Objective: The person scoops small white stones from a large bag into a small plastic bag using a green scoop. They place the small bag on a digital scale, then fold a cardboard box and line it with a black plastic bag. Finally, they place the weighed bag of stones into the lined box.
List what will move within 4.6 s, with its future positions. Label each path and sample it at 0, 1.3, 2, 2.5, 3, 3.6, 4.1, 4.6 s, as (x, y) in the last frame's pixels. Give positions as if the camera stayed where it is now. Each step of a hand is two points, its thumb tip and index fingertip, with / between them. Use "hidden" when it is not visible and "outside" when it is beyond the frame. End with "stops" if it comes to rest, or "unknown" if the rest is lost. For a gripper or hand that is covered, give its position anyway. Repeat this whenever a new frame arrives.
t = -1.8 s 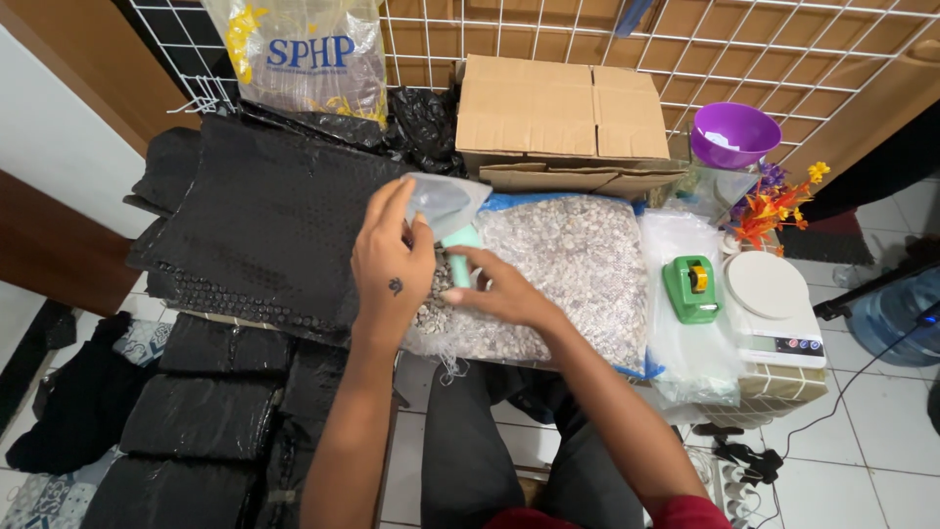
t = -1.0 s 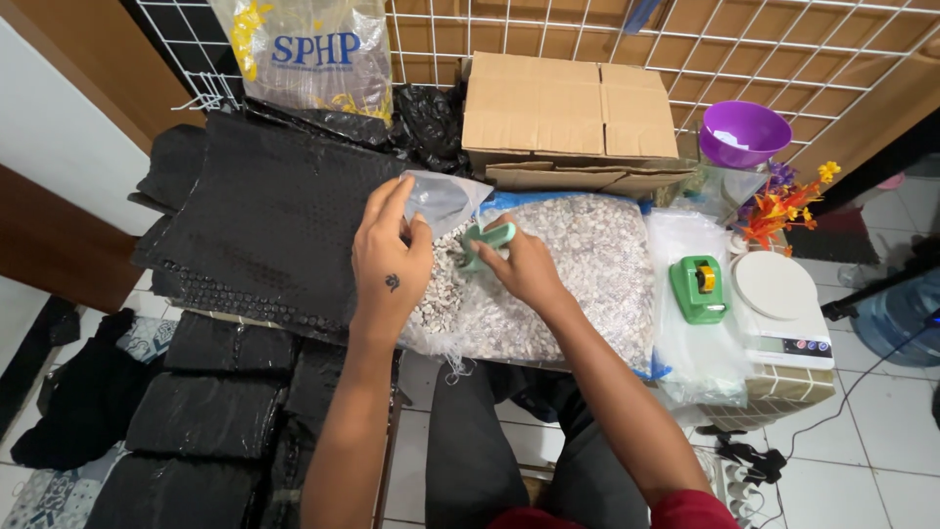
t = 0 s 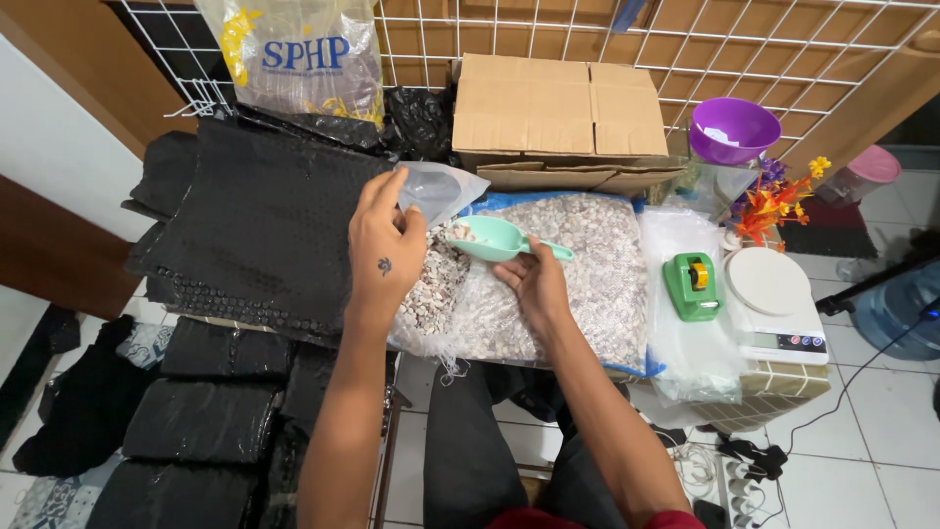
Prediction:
mint green plastic scoop: (499, 240) (488, 190) (466, 270) (468, 266) (467, 269) (502, 260) (515, 244) (518, 223)
small clear plastic bag: (439, 193) (459, 210) (458, 210) (462, 207) (466, 206) (461, 207) stops
left hand: (412, 214)/(405, 172) (454, 220)/(457, 190) (445, 216)/(446, 186) (447, 214)/(454, 195) (449, 211)/(453, 182) (442, 209)/(446, 180) (441, 211)/(445, 183) (444, 219)/(447, 190)
right hand: (529, 239)/(515, 240) (490, 191)/(495, 167) (458, 282)/(467, 263) (468, 266)/(478, 258) (472, 266)/(478, 271) (540, 252)/(526, 260) (555, 240)/(545, 243) (559, 222)/(546, 227)

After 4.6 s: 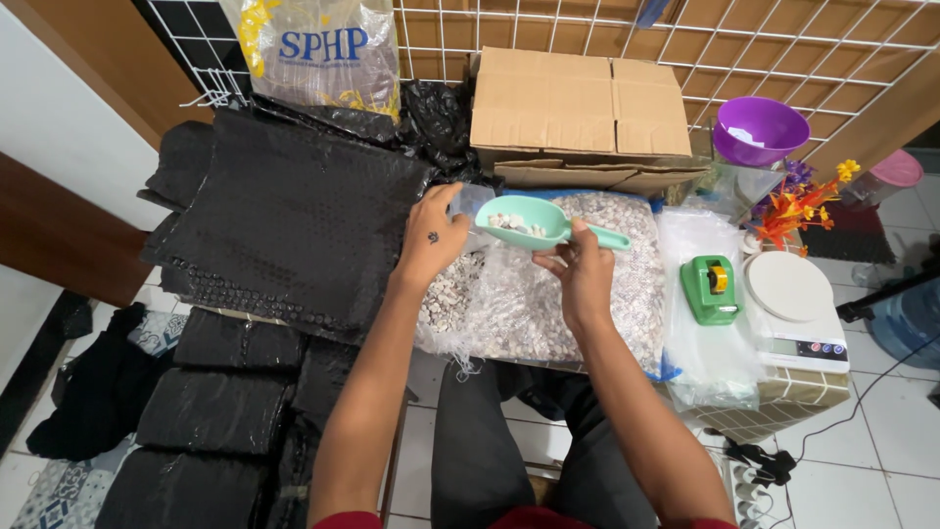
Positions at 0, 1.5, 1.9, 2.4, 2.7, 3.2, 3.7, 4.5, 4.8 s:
mint green plastic scoop: (535, 223) (480, 286) (475, 277) (490, 273) (507, 270) (528, 245) (522, 198) (477, 279) (482, 279)
right hand: (577, 224)/(563, 228) (468, 293)/(487, 281) (467, 281)/(486, 279) (518, 273)/(516, 274) (540, 275)/(537, 275) (570, 251)/(568, 249) (543, 192)/(551, 184) (479, 287)/(486, 267) (474, 290)/(485, 272)

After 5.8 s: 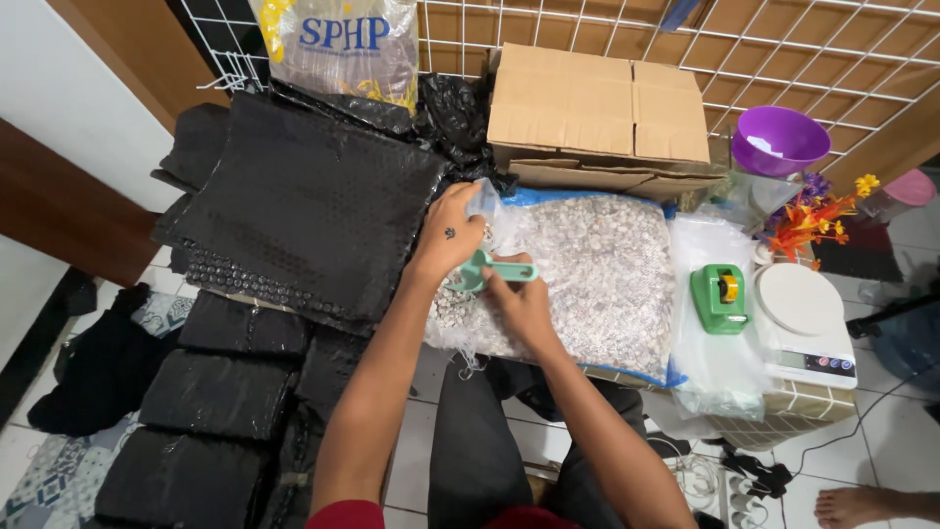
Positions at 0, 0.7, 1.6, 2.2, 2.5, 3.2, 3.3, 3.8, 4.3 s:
mint green plastic scoop: (485, 270) (524, 267) (537, 215) (511, 194) (515, 198) (509, 197) (518, 197) (486, 287) (477, 293)
left hand: (475, 217)/(480, 186) (467, 215)/(472, 186) (472, 225)/(477, 193) (474, 222)/(480, 189) (471, 219)/(477, 187) (468, 219)/(484, 194) (468, 219)/(484, 208) (467, 227)/(476, 212) (469, 228)/(473, 200)
right hand: (481, 274)/(488, 268) (561, 262)/(549, 269) (573, 214)/(565, 217) (521, 188)/(528, 179) (520, 199)/(527, 183) (494, 207)/(511, 188) (504, 211)/(520, 187) (474, 293)/(488, 274) (464, 304)/(483, 293)

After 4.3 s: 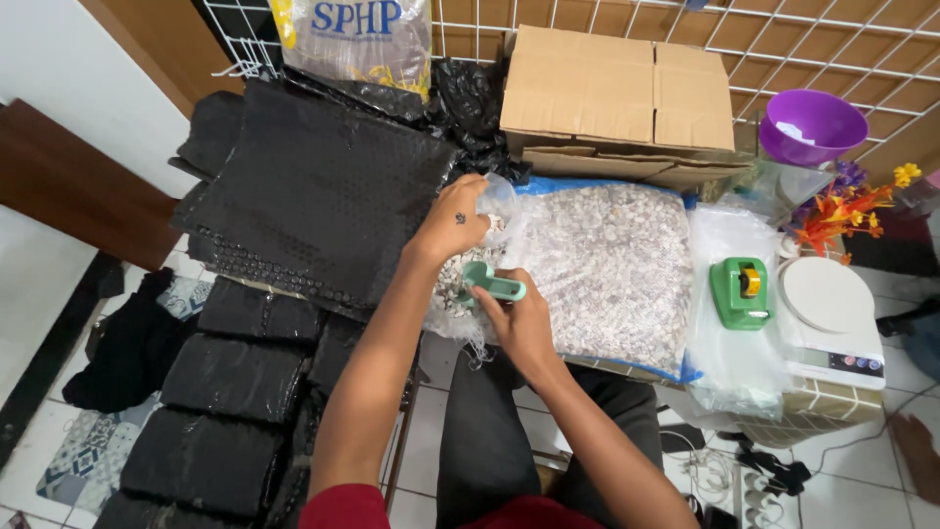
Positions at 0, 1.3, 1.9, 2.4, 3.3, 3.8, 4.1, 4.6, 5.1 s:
mint green plastic scoop: (488, 282) (488, 261) (521, 264) (557, 231) (527, 199) (509, 268) (501, 268) (487, 267) (498, 264)
right hand: (475, 293)/(494, 282) (484, 263)/(503, 267) (549, 274)/(553, 276) (589, 242)/(597, 241) (524, 222)/(538, 196) (506, 281)/(518, 261) (494, 279)/(511, 268) (476, 275)/(496, 269) (518, 261)/(521, 267)

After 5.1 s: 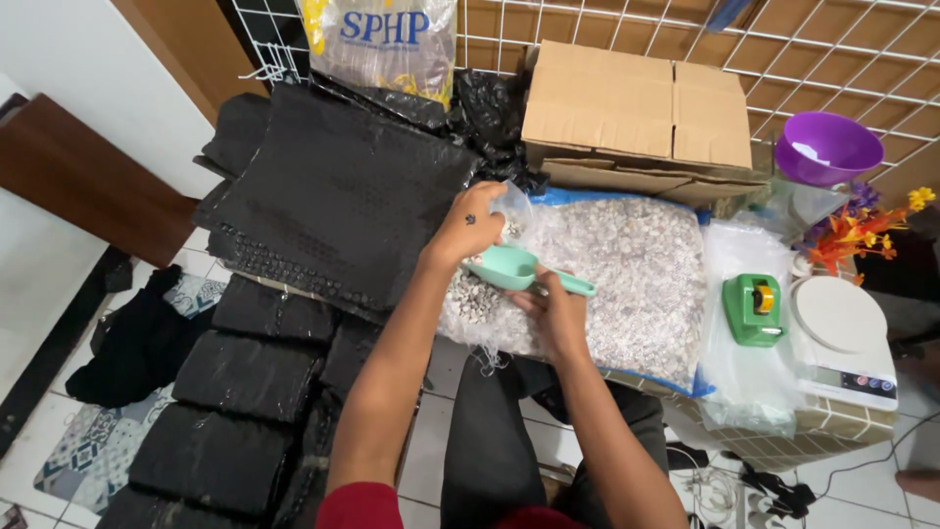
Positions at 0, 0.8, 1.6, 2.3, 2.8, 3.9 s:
mint green plastic scoop: (515, 270) (580, 233) (568, 213) (588, 207) (601, 205) (513, 271)
small clear plastic bag: (513, 213) (509, 211) (509, 207) (522, 206) (525, 203) (619, 222)
left hand: (499, 215)/(509, 190) (495, 215)/(504, 192) (504, 216)/(515, 190) (519, 215)/(534, 189) (519, 207)/(528, 180) (588, 217)/(624, 167)
right hand: (536, 268)/(538, 274) (612, 238)/(615, 240) (577, 211)/(591, 209) (599, 205)/(611, 195) (599, 217)/(620, 195) (554, 306)/(544, 286)

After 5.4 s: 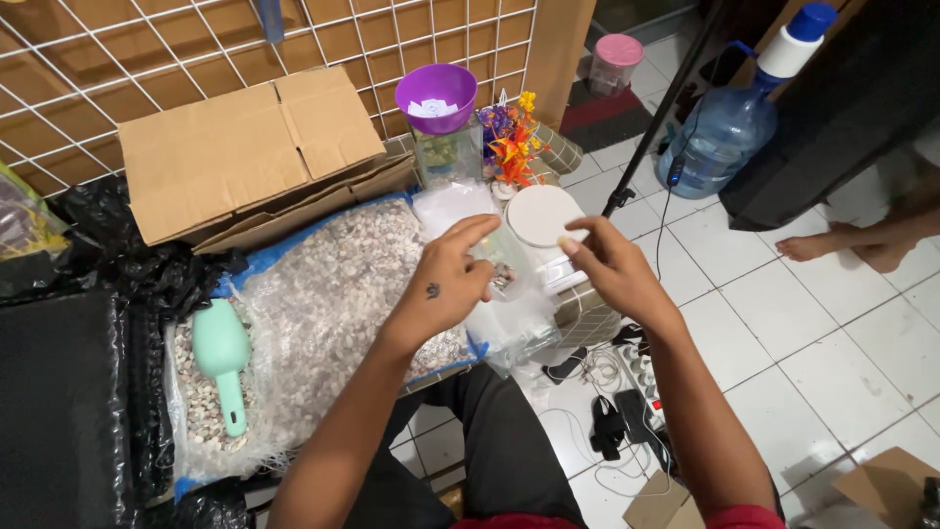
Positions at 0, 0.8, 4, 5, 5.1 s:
mint green plastic scoop: (222, 353) (222, 353) (228, 352) (242, 334) (246, 339)
small clear plastic bag: (502, 264) (553, 249) (508, 233) stops
left hand: (479, 267)/(499, 220) (530, 233)/(549, 220) outside (242, 391)/(195, 356) (247, 389)/(198, 354)
right hand: (568, 243)/(567, 225) (584, 239)/(572, 240) (245, 401)/(207, 397) (230, 349)/(226, 326) (237, 350)/(234, 327)

